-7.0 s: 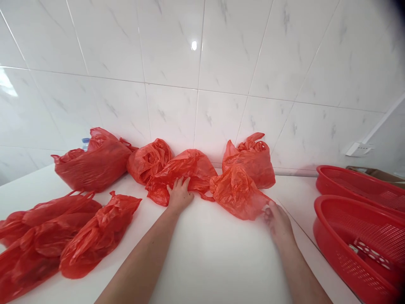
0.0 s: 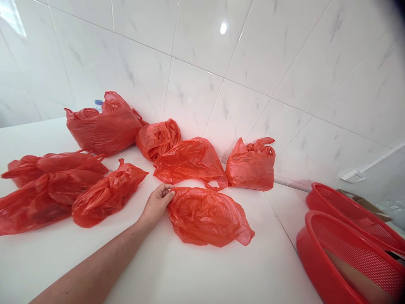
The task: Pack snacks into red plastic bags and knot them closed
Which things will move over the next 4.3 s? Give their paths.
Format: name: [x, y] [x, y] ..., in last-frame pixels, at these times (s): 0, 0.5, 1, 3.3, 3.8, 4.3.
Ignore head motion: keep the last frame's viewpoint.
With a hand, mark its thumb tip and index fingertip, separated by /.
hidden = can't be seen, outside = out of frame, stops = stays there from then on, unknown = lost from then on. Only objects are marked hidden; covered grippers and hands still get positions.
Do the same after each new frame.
handful of snack packets: hidden hidden [245, 197] [192, 211] stops

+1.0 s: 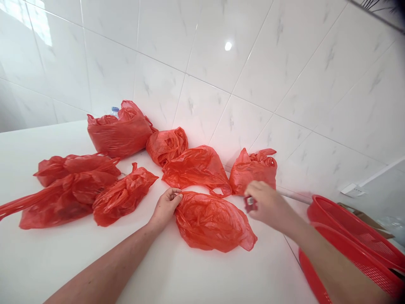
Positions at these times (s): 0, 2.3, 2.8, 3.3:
handful of snack packets: [251, 203] [200, 215] stops

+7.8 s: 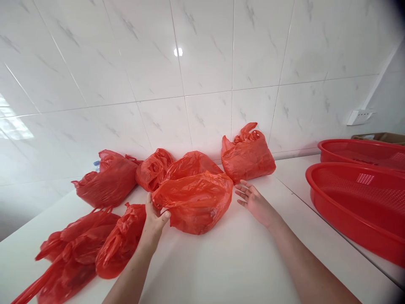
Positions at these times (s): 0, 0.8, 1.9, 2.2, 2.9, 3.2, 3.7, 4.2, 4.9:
red plastic bag: [209, 212] [206, 225] [210, 246] [210, 253] [216, 247] [217, 252] [216, 248] [216, 247] [217, 245]
right hand: [251, 192]/[241, 182] [238, 207]/[224, 193] [228, 200]/[221, 209] [210, 218]/[202, 208] [223, 201]/[226, 206] [213, 215]/[215, 216] [217, 211]/[212, 225] [218, 224]/[215, 211] [217, 218]/[211, 215]

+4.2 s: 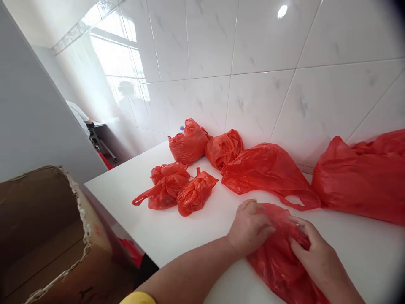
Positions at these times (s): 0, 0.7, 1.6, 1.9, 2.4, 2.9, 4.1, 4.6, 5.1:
red plastic bag: [282, 258] [288, 258] [289, 236] [290, 237] [286, 249] [229, 209] hidden [52, 233] hidden
knotted red plastic bag: [196, 193] [196, 193] [196, 193] [196, 193] [196, 193] [190, 199] hidden [35, 247] hidden
left hand: [275, 229]/[273, 228] [273, 234]/[278, 236] [258, 209]/[253, 220] [267, 223]/[264, 208] [281, 253]/[280, 227] [225, 202]/[223, 189] unknown
right hand: [291, 238]/[288, 221] [299, 232]/[289, 224] [348, 237]/[349, 232] [334, 234]/[333, 230] [289, 233]/[280, 225] stops

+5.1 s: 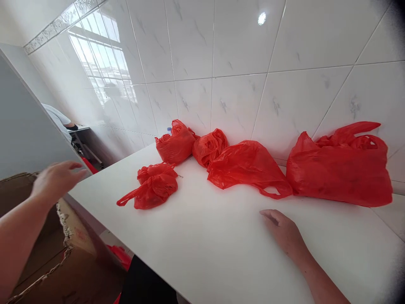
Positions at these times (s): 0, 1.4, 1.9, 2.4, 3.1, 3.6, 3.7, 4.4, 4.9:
bundle of empty red plastic bags: [247, 167] [247, 167] [247, 167] [247, 167] [247, 171] [250, 193] [247, 192] [248, 186] [242, 167]
right hand: [266, 217]/[260, 214] [267, 217]/[261, 214] [267, 217]/[260, 215] [268, 217]/[263, 219] [271, 211]/[264, 209] [271, 208]/[269, 191] [270, 210]/[270, 191] [281, 213]/[278, 223] [339, 211]/[342, 229]

